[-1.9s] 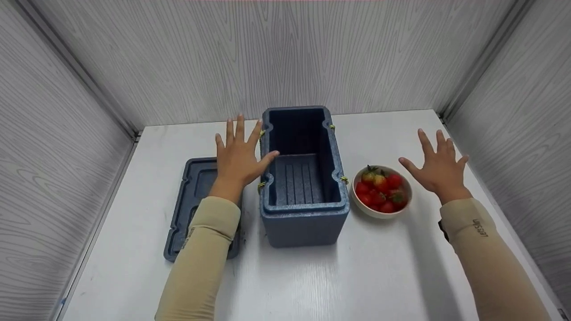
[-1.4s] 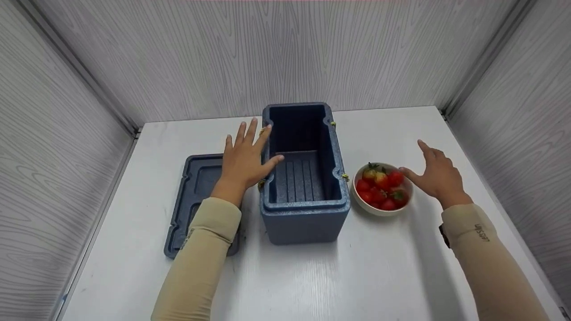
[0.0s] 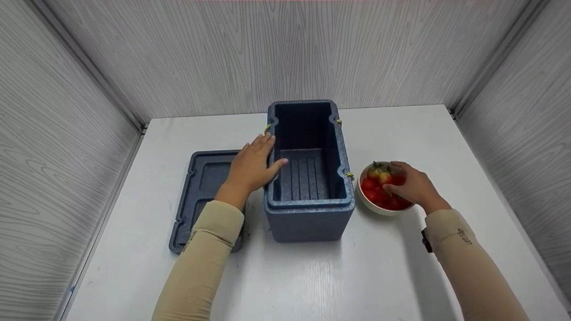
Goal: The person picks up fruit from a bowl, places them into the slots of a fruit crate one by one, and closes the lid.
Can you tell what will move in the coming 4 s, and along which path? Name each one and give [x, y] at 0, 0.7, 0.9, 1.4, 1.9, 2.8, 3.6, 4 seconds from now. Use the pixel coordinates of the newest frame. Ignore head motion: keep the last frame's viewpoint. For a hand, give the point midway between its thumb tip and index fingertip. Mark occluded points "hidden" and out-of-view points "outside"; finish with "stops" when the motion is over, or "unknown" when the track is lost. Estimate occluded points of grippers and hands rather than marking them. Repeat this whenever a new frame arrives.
yellow and red pepper: [385, 179] [385, 179] [385, 179] [387, 178] [389, 174] [396, 155] [401, 129] [395, 116]
right hand: [383, 170] [378, 173] [378, 174] [380, 172] [383, 167] [394, 145] [397, 121] [390, 109]

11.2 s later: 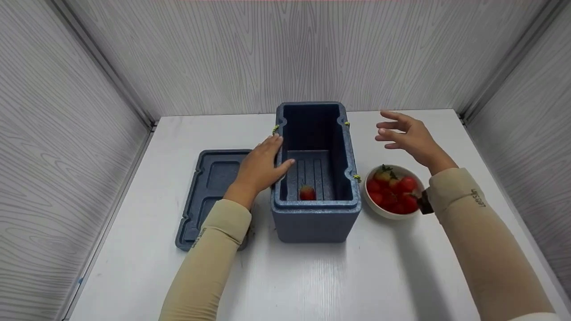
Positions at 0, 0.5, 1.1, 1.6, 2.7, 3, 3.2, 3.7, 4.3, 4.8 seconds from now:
red pepper: [388, 197] [388, 197] [388, 197] [388, 197] [388, 197] [388, 197] [387, 196] [385, 194] [380, 186] [382, 173]
right hand: [375, 118] [380, 137] [382, 164] [382, 178] [377, 192] [375, 193] [375, 194] [375, 192] [376, 181] [382, 168]

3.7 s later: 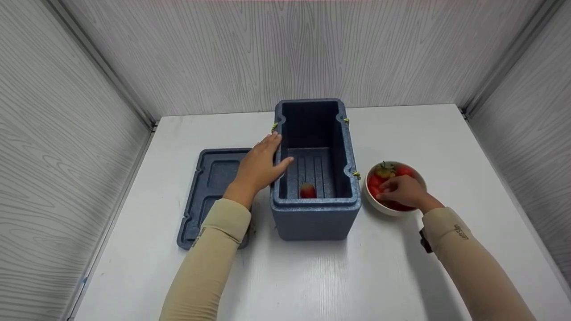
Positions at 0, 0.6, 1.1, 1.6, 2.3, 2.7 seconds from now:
red pepper: [385, 191] [380, 183] [382, 169] [387, 147] [377, 125] hidden
right hand: [375, 189] [376, 177] [382, 165] [387, 145] [377, 124] unknown

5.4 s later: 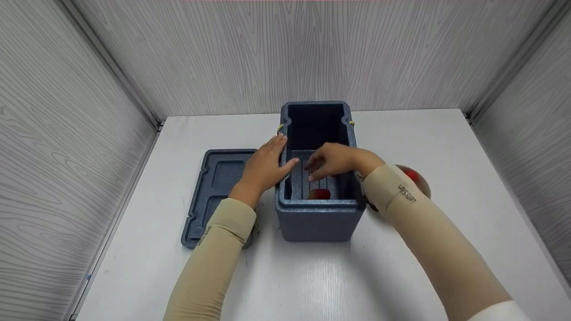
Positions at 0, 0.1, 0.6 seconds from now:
right hand: [303, 169] [303, 168] [302, 154]

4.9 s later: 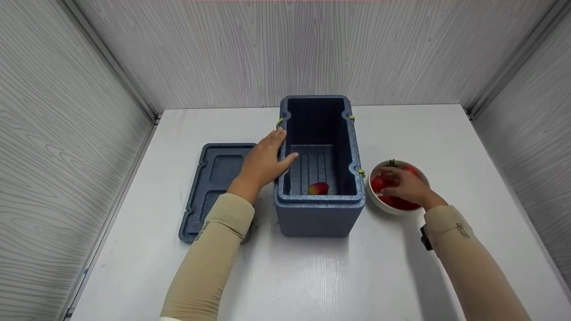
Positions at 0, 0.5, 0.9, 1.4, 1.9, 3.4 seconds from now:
red pepper: [377, 183] [378, 182] [379, 183] [380, 178] [386, 162] [378, 119]
right hand: [377, 177] [376, 179] [376, 180] [377, 175] [383, 158] [375, 116]

